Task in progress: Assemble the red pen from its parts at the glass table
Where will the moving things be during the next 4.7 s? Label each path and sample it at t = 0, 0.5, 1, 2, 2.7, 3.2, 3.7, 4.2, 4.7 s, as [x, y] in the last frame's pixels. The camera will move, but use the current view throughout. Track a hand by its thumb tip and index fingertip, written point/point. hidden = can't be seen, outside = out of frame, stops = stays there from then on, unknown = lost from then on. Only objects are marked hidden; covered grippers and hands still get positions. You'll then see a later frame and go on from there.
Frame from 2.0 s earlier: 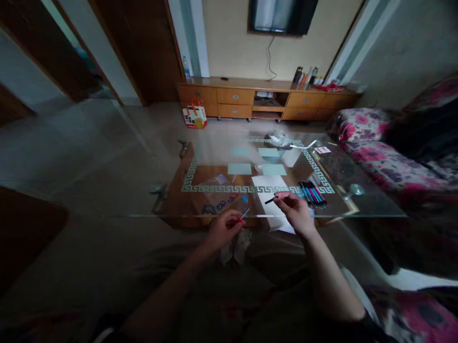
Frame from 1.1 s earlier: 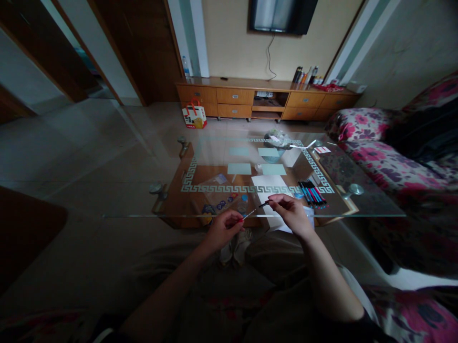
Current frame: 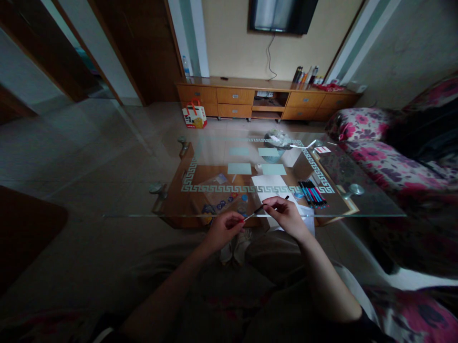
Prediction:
long black pen section: [259, 210] [253, 215] [250, 218] [249, 222] [249, 223] [249, 222] [252, 218] [252, 216] [251, 214]
left hand: [246, 224]/[243, 221] [246, 224]/[245, 221] [246, 224]/[245, 219] [245, 227]/[244, 224] [246, 227]/[245, 224] [246, 227]/[245, 224] [239, 216]/[239, 219] [236, 214]/[237, 216] [235, 212]/[236, 217]
right hand: [266, 207]/[264, 203] [259, 213]/[257, 209] [256, 216]/[254, 213] [254, 220]/[253, 224] [253, 219]/[258, 229] [252, 221]/[256, 228] [257, 216]/[260, 224] [257, 215]/[259, 225] [256, 216]/[255, 218]

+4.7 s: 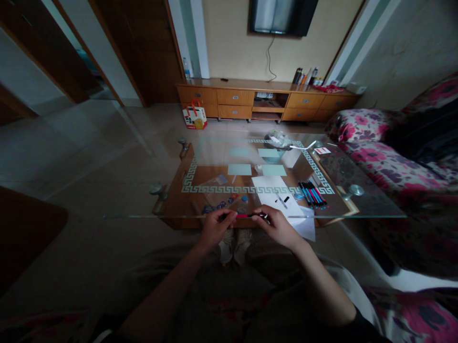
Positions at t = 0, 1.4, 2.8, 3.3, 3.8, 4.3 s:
left hand: [235, 214]/[236, 218] [237, 217]/[234, 211] [245, 227]/[249, 221] [244, 225]/[245, 221] stops
right hand: [255, 217]/[255, 220] [255, 219]/[254, 220] [258, 220]/[253, 218] [274, 205]/[284, 192] [270, 209]/[282, 196] [278, 201]/[277, 194]

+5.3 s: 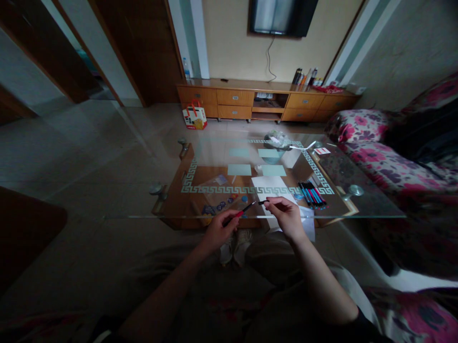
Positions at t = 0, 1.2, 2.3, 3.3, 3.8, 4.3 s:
short black pen grip sleeve: [262, 202] [258, 206] [254, 212] [254, 218] [254, 219] [252, 221]
right hand: [267, 204]/[268, 202] [265, 207]/[264, 202] [259, 213]/[257, 206] [257, 220]/[253, 217] [256, 221]/[253, 222] [255, 221]/[254, 228]

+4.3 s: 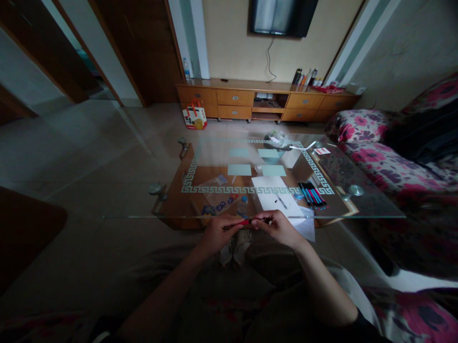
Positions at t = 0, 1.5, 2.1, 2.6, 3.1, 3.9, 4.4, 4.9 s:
red pen barrel with refill: [243, 223] [240, 226] [234, 222] stops
short black pen grip sleeve: [251, 222] [247, 226] [242, 220] stops
small black pen tip cone: [276, 201] [276, 201] [276, 201] [275, 202] [260, 209] [252, 214] [249, 217] [248, 219]
right hand: [255, 222]/[254, 228] [255, 216]/[254, 219] [268, 209]/[271, 199] [272, 207]/[272, 199] [261, 209]/[259, 206] [254, 217]/[252, 213] [252, 219]/[250, 216] [252, 221]/[249, 218]

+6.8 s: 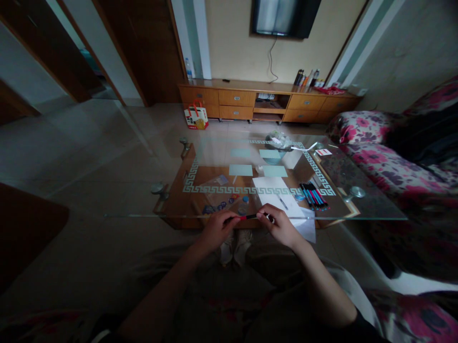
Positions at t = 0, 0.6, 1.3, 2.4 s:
red pen barrel with refill: [241, 218] [241, 219] [248, 214] [309, 199]
short black pen grip sleeve: [251, 216] [252, 218] [258, 202] [303, 190]
left hand: [239, 219]/[241, 220] [240, 221]/[241, 219] [245, 229]/[247, 217] [245, 230]/[250, 220]
right hand: [259, 215]/[259, 220] [259, 215]/[261, 224] [254, 215]/[255, 212] [306, 198]/[308, 198]

